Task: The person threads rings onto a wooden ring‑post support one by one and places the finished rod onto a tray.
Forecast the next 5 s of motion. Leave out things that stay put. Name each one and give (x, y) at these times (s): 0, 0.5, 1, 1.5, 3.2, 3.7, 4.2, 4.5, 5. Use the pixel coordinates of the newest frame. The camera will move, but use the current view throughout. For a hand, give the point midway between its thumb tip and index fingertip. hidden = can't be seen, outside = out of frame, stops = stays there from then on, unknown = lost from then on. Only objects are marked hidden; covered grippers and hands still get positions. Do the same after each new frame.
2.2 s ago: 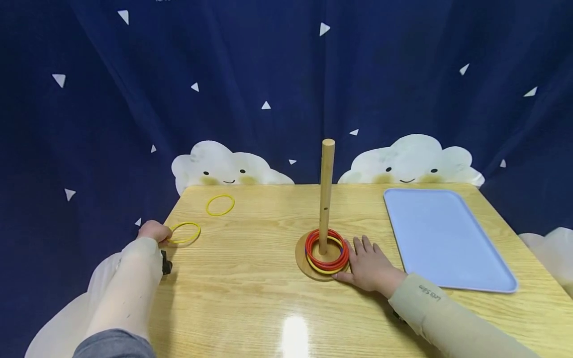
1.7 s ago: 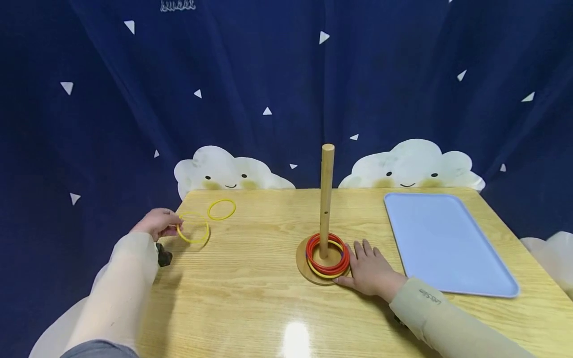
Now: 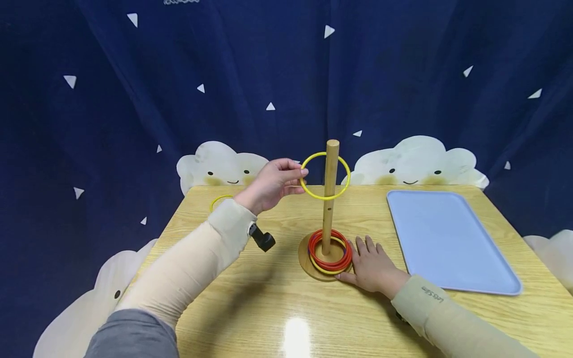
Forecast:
yellow plastic ring: (325, 176) (323, 214) (326, 236) (327, 246) stops
yellow plastic ring: (225, 206) (225, 206) (225, 206) (225, 206) hidden (223, 218) (235, 203) (253, 175) (292, 134)
left hand: (307, 172) (310, 209) (314, 229) (314, 234) unknown

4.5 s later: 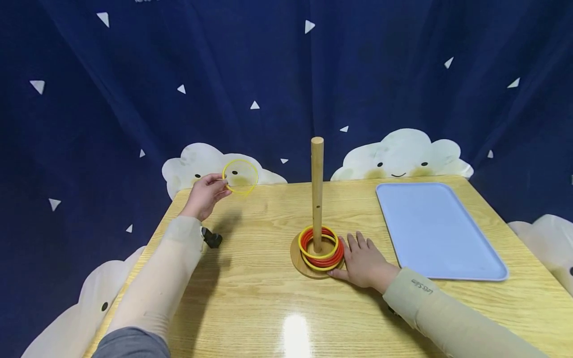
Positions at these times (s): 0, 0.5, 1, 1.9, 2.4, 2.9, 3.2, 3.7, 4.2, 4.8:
yellow plastic ring: (240, 176) (275, 133) (313, 149) (319, 221) (318, 238) stops
left hand: (230, 179) (256, 139) (290, 151) (305, 217) (305, 232) (306, 234) (304, 235) (299, 237) (294, 245) (287, 244)

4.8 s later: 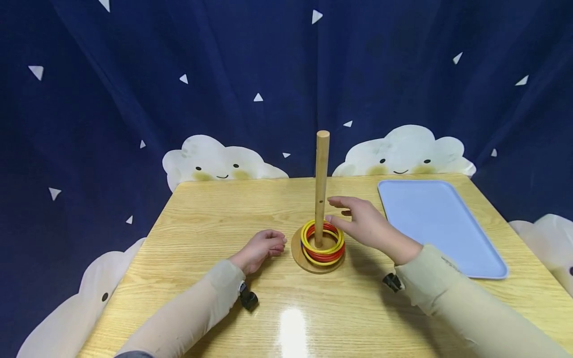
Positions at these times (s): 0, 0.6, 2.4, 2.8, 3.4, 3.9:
yellow plastic ring: (321, 239) (321, 239) (313, 229) (276, 212) (280, 216) hidden
yellow plastic ring: (322, 237) (322, 237) (315, 227) (276, 209) (279, 213) hidden
wooden ring post with round base: (321, 201) (321, 201) (301, 190) (267, 170) (277, 170) hidden
light blue plastic tray: (437, 227) (437, 227) hidden (374, 229) (315, 241) hidden
left hand: (288, 239) (305, 222) (306, 201) (277, 183) (285, 184) unknown

